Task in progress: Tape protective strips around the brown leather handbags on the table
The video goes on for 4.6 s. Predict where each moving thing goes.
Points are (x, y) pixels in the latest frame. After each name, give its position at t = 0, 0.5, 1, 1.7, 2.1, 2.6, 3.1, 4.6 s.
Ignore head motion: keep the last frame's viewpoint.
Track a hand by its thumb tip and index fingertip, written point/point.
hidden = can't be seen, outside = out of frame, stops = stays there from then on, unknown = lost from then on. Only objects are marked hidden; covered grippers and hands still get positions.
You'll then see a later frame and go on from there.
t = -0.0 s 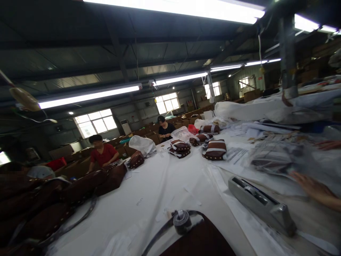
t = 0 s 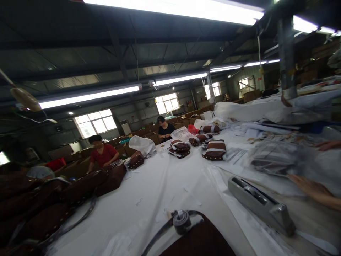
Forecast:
brown leather handbag: (200, 240) outside outside outside outside outside (154, 250) outside

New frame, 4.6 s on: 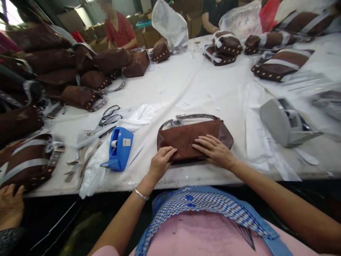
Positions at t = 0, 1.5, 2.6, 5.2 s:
brown leather handbag: (193, 141) (193, 142) (191, 142) (177, 131)
left hand: (171, 158)/(176, 150) (170, 160)/(178, 155) (167, 155)/(171, 151) (181, 146)/(176, 133)
right hand: (201, 155)/(193, 146) (207, 150)/(195, 148) (199, 154)/(190, 151) (149, 89)/(148, 88)

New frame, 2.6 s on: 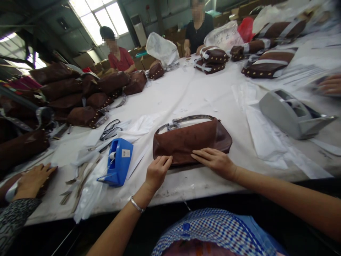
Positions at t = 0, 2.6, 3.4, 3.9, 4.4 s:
brown leather handbag: (191, 144) (176, 134) (189, 143) (188, 143) (190, 141)
white foam padding strip: hidden (131, 103) (211, 175) (202, 156) hidden
left hand: (167, 161)/(172, 156) (181, 150)/(174, 136) (181, 162)/(188, 149) (181, 164)/(189, 151) (178, 163)/(191, 154)
right hand: (202, 156)/(191, 154) (146, 99)/(145, 99) (256, 162)/(250, 155) (226, 151)/(219, 149) (220, 157)/(205, 152)

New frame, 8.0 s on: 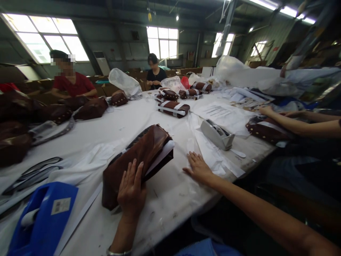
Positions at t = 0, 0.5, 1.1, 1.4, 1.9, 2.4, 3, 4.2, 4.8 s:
brown leather handbag: (137, 165) (140, 161) (148, 168) (142, 169) (144, 169) stops
translucent protective wrapping strip: (193, 153) (174, 180) (180, 187) (175, 193) (158, 137) (161, 154) (163, 157) (164, 160) (166, 165)
left hand: (139, 179)/(141, 163) (137, 179)/(143, 162) (158, 179)/(162, 169) (150, 182)/(155, 171) (149, 183)/(155, 172) (152, 183)/(158, 172) (159, 183)/(166, 172) (160, 182)/(169, 172) (158, 183)/(169, 171)
right hand: (182, 168)/(186, 155) (167, 142)/(163, 143) (155, 145)/(156, 144) (153, 148)/(154, 143) (152, 141)/(156, 141) (169, 167)/(161, 168) (175, 168)/(167, 167) (176, 181)/(170, 167) (176, 198)/(171, 201)

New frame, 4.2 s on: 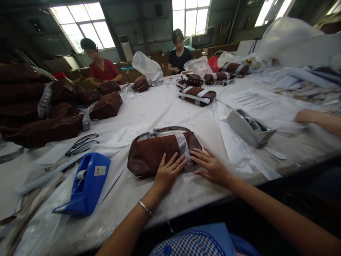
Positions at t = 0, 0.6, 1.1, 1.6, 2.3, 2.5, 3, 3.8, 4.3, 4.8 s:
translucent protective wrapping strip: (183, 148) (185, 153) (185, 155) (185, 151) (182, 145) (182, 145) (184, 150) stops
right hand: (194, 170)/(188, 156) (193, 186)/(187, 187) (193, 186)/(188, 184) (201, 198)/(195, 194) (177, 146)/(177, 134) (178, 143)/(178, 133) (201, 181)/(191, 175) (197, 187)/(190, 188) (204, 180)/(194, 181) (191, 152)/(184, 151)

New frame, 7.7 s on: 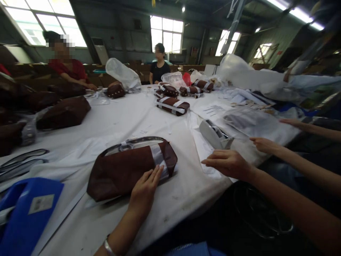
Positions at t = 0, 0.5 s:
piece of clear tape: (203, 163) (156, 162)
right hand: (210, 164)/(202, 164) (159, 161)/(158, 160)

